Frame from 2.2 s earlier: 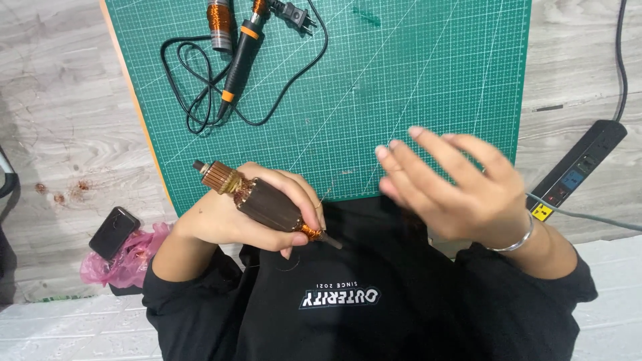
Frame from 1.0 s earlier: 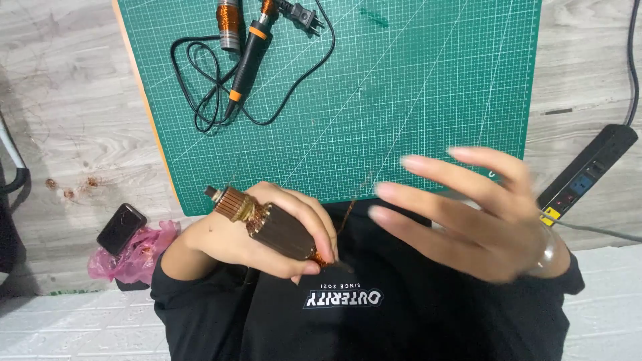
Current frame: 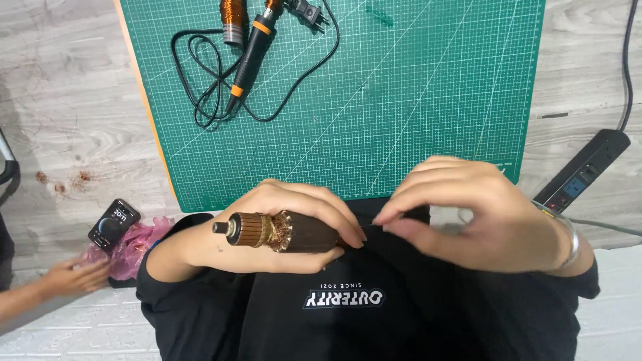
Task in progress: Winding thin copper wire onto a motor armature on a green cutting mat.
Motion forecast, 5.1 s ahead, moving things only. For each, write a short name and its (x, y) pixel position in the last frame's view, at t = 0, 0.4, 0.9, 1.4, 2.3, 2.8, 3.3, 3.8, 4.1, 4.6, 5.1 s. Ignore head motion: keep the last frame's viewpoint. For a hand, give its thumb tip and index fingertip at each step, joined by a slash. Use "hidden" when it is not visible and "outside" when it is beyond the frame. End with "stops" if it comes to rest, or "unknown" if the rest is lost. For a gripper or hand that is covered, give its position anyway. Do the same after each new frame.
motor armature: (304, 233) (305, 233) (304, 233) (312, 233) (304, 230) (304, 229) (295, 230) (294, 233) stops
thin copper wire: (372, 225) (364, 226) (365, 223) (366, 219) (367, 229) (364, 219) (360, 233) (358, 236) stops
left hand: (342, 260)/(360, 245) (340, 259)/(357, 245) (339, 256)/(357, 243) (340, 251)/(363, 239) (336, 257)/(352, 249) (334, 257)/(351, 248) (326, 264)/(342, 257) (324, 268)/(340, 261) (324, 269)/(341, 262) (324, 271)/(341, 265) (323, 272)/(339, 267)
right hand: (388, 232)/(379, 228) (375, 236)/(366, 220) (379, 233)/(379, 225) (374, 214)/(381, 219) (383, 214)/(385, 218) (388, 211)/(384, 205) (390, 229)/(385, 226) (397, 235)/(380, 228) (394, 241)/(378, 230) (375, 240)/(385, 234) (396, 235)/(381, 231)

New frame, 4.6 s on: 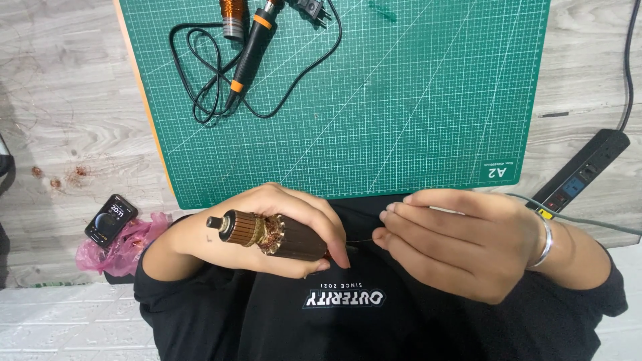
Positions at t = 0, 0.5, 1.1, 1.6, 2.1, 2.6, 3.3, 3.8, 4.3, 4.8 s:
right hand: (378, 242)/(389, 235) (400, 237)/(384, 232) (403, 252)/(384, 236) (404, 257)/(383, 239) (397, 256)/(382, 238) (388, 241)/(384, 229) (400, 241)/(378, 231) (399, 243)/(379, 232) (403, 242)/(379, 231) (405, 246)/(380, 232)

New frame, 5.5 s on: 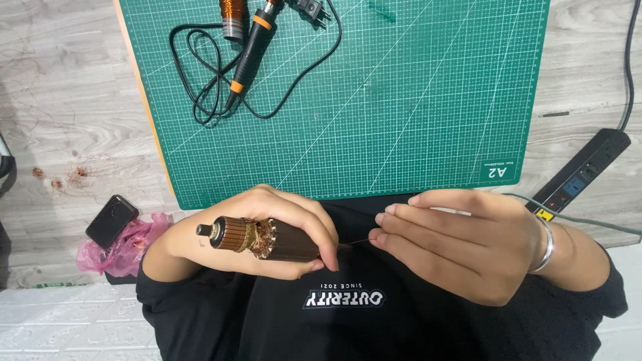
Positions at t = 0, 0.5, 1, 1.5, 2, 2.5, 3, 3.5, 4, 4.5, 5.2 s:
motor armature: (286, 241) (284, 239) (277, 230) (251, 184) (268, 220) (266, 235) (274, 141) (295, 165) (293, 189) (269, 168) (287, 179)
thin copper wire: (357, 242) (357, 238) (368, 235) (440, 103) (324, 247) (339, 241) (320, 175) (410, 201) (362, 169) (340, 203) (345, 167)
left hand: (321, 273)/(334, 271) (320, 271)/(333, 268) (313, 267)/(324, 260) (302, 215)/(290, 202) (317, 239)/(317, 226) (325, 243)/(317, 231) (310, 165)/(317, 117) (335, 192)/(336, 137) (339, 198)/(335, 154) (319, 169)/(309, 134) (322, 211)/(324, 157)
right hand: (403, 249)/(378, 232) (388, 242)/(378, 227) (406, 235)/(394, 225) (492, 110)/(501, 119) (350, 263)/(343, 210) (351, 268)/(334, 265) (336, 176)/(326, 183) (384, 97)/(383, 95) (401, 168)/(391, 155) (367, 233)/(366, 220) (354, 151)/(346, 150)

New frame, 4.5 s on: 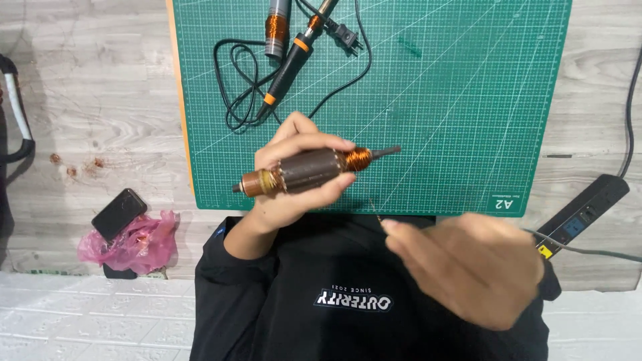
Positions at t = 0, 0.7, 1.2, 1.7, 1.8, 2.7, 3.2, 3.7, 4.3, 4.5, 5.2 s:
motor armature: (308, 171) (321, 183) (333, 219) (335, 229) (334, 229) (338, 234) (336, 234) (343, 249) (335, 248) (333, 247) (324, 214)
thin copper wire: (374, 208) (374, 179) (388, 197) (388, 222) (387, 223) (392, 223) (387, 225) (385, 237) (384, 239) (383, 236) (376, 216)
left hand: (353, 177)/(347, 145) (351, 216)/(356, 167) (366, 248)/(360, 205) (373, 246)/(360, 207) (373, 243)/(359, 207) (377, 240)/(366, 212) (378, 239)/(364, 212) (368, 244)/(367, 225) (371, 249)/(358, 228) (374, 250)/(356, 225) (359, 244)/(348, 198)
right hand: (397, 238)/(398, 225) (383, 165)/(377, 163) (398, 192)/(402, 189) (404, 235)/(407, 232) (400, 236)/(404, 234) (404, 232)/(409, 231) (401, 239)/(405, 238) (398, 256)/(401, 255) (398, 252)/(400, 255) (399, 248)/(400, 250) (376, 218)/(371, 211)

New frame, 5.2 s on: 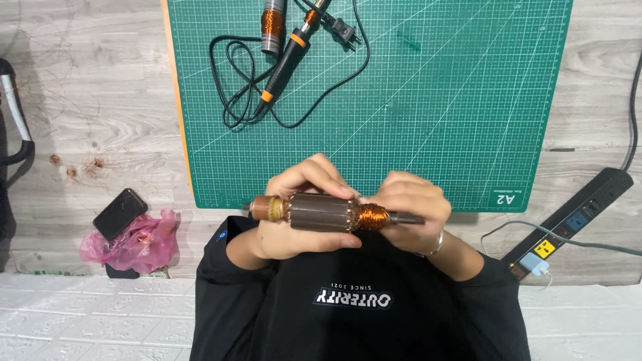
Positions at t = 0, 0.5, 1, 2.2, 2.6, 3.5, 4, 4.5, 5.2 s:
motor armature: (321, 213) (336, 216) (327, 210) (328, 212) (330, 214) (329, 219) (314, 199) (328, 211) (329, 213)
thin copper wire: (375, 214) (386, 208) (378, 224) (373, 211) (378, 213) (377, 223) (366, 224) (388, 212) (376, 214)
left hand: (357, 242)/(345, 195) (367, 245)/(364, 202) (363, 233)/(348, 190) (360, 242)/(352, 201) (364, 240)/(354, 198) (364, 243)/(351, 202) (354, 226)/(341, 183) (360, 251)/(361, 205) (361, 241)/(352, 199)
right hand: (375, 216)/(370, 208) (393, 200)/(399, 200) (385, 242)/(390, 238) (388, 205)/(386, 204) (392, 218)/(394, 217) (382, 237)/(394, 235) (368, 245)/(373, 240) (393, 199)/(393, 197) (386, 215)/(391, 220)

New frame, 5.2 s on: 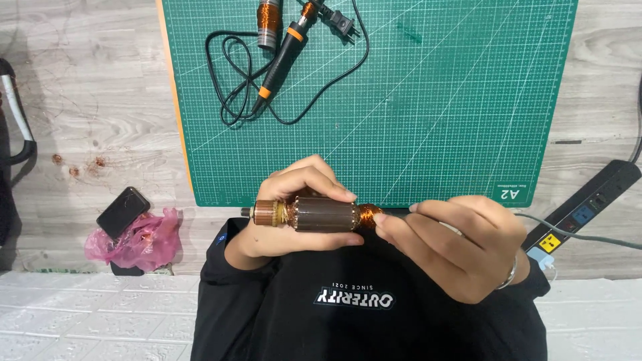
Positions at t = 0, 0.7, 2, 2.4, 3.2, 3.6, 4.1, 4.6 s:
motor armature: (324, 215) (323, 226) (321, 220) (320, 216) (328, 193) (319, 196) (322, 207) (323, 212)
thin copper wire: (372, 216) (374, 228) (373, 222) (373, 226) (377, 195) (371, 213) (365, 208) (373, 209)
left hand: (358, 242)/(348, 201) (357, 259)/(350, 214) (360, 242)/(339, 201) (361, 244)/(348, 198) (360, 218)/(354, 180) (357, 218)/(340, 179) (355, 241)/(351, 196) (355, 244)/(352, 202)
right hand: (383, 217)/(388, 222) (386, 226)/(395, 226) (383, 233)/(385, 230) (370, 234)/(378, 232) (388, 187)/(398, 193) (381, 227)/(384, 224) (367, 213)/(368, 210) (383, 201)/(384, 204)

